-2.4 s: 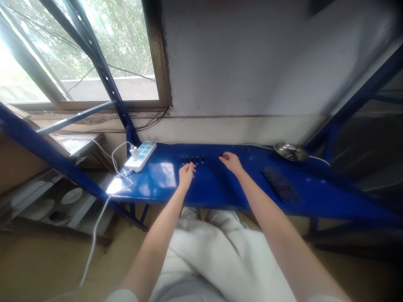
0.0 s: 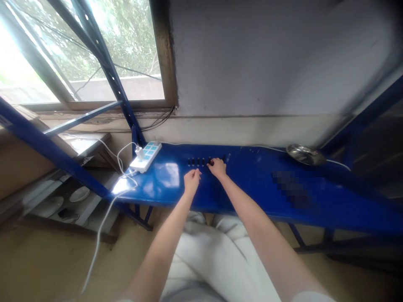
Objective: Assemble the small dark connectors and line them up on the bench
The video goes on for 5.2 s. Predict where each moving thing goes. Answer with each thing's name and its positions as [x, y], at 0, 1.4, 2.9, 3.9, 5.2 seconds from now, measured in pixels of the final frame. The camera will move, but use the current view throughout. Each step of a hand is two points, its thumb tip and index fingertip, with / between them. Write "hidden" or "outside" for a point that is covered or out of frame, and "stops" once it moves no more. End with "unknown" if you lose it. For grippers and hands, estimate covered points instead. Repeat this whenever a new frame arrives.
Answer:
small dark connector: [211, 162] [222, 148] [218, 149] [219, 157] [225, 159]
left hand: [198, 169]/[201, 175] [216, 145]/[216, 148] [210, 142]/[209, 156] [218, 154]/[215, 156] [199, 173]/[202, 176]
right hand: [209, 163]/[210, 164] [226, 140]/[227, 146] [224, 150]/[221, 147] [216, 159]/[218, 162] [224, 162]/[225, 162]

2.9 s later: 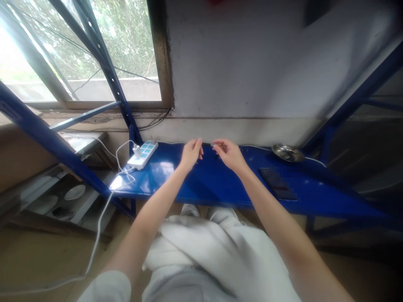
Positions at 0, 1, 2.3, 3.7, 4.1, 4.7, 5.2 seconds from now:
small dark connector: [208, 143] [210, 151] [217, 156] stops
left hand: [203, 139]/[201, 151] [209, 150]/[207, 151] [193, 169]/[196, 172] [193, 169]/[195, 172] [193, 169]/[196, 172] [194, 169]/[197, 171] [198, 172]/[199, 165]
right hand: [214, 146]/[212, 144] [207, 154]/[209, 157] [217, 160]/[217, 160] [220, 162]/[223, 159] [221, 160]/[222, 158] [214, 164]/[213, 163] [213, 166]/[211, 165]

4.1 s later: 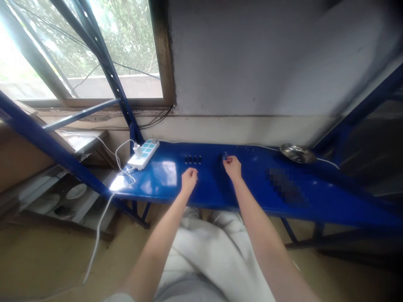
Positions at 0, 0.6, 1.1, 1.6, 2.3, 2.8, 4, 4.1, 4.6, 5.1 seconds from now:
small dark connector: [200, 159] [200, 159] [200, 159] [200, 160] [201, 157] [208, 161] [211, 156] [213, 155] [212, 157] [227, 160]
left hand: [196, 170]/[198, 174] [197, 171]/[200, 173] [201, 173]/[201, 166] [203, 168]/[199, 155] [200, 164]/[203, 158] [207, 159]/[208, 158] [207, 150]/[204, 154] [203, 149]/[202, 151] [212, 156]/[209, 157] [200, 167]/[201, 170]
right hand: [225, 161]/[226, 159] [218, 165]/[217, 164] [216, 167]/[215, 166] [216, 167]/[215, 167] [217, 167]/[215, 166] [218, 159]/[215, 165] [215, 159]/[215, 159] [217, 159]/[217, 160] [210, 160]/[211, 161] [227, 161]/[229, 163]

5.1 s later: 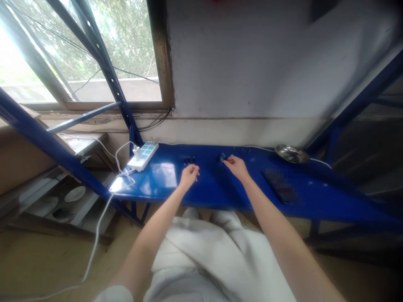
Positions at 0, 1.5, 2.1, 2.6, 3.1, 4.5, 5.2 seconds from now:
left hand: [199, 167]/[199, 171] [195, 171]/[197, 175] [196, 171]/[197, 176] [195, 171]/[197, 175] [196, 172]/[197, 172] [193, 164]/[195, 157] [194, 163]/[197, 160]
right hand: [224, 161]/[226, 163] [221, 164]/[221, 164] [221, 165]/[223, 165] [224, 168]/[227, 166] [225, 168]/[226, 166] [216, 168]/[215, 165] [197, 167]/[196, 162]

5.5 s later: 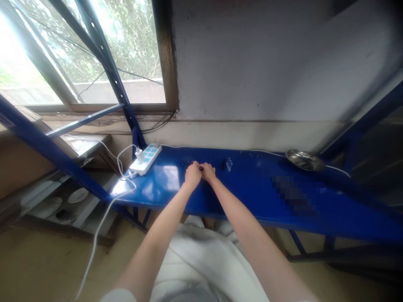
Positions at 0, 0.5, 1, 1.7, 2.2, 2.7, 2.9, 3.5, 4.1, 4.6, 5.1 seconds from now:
small dark connector: [201, 168] [202, 169] [208, 163] [215, 165] [215, 164] [215, 164] [215, 165] [226, 169] [220, 163] [234, 170] [225, 170]
left hand: [197, 169]/[200, 167] [199, 173]/[202, 165] [209, 163]/[210, 163] [216, 161]/[213, 160] [212, 159]/[211, 161] [211, 158]/[210, 163] [211, 160]/[210, 164] [209, 160]/[207, 163] [220, 165]/[220, 168] [200, 171]/[204, 171] [195, 176]/[197, 178]
right hand: [198, 170]/[197, 169] [204, 170]/[204, 171] [213, 158]/[212, 162] [220, 160]/[219, 170] [219, 163]/[219, 168] [222, 165]/[219, 167] [219, 168]/[217, 167] [224, 169]/[225, 169] [218, 169]/[220, 169] [233, 171]/[236, 173] [224, 172]/[226, 174]

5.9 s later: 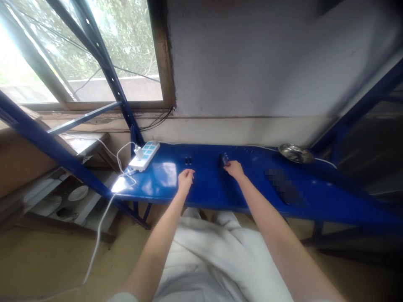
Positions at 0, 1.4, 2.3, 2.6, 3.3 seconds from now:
small dark connector: [190, 160] [191, 158] [211, 161] [213, 165] [210, 163]
left hand: [192, 171]/[195, 172] [193, 167]/[189, 154] [208, 161]/[209, 158] [211, 164]/[211, 162] [206, 159]/[206, 162]
right hand: [225, 168]/[225, 168] [216, 171]/[213, 171] [220, 155]/[216, 167] unknown

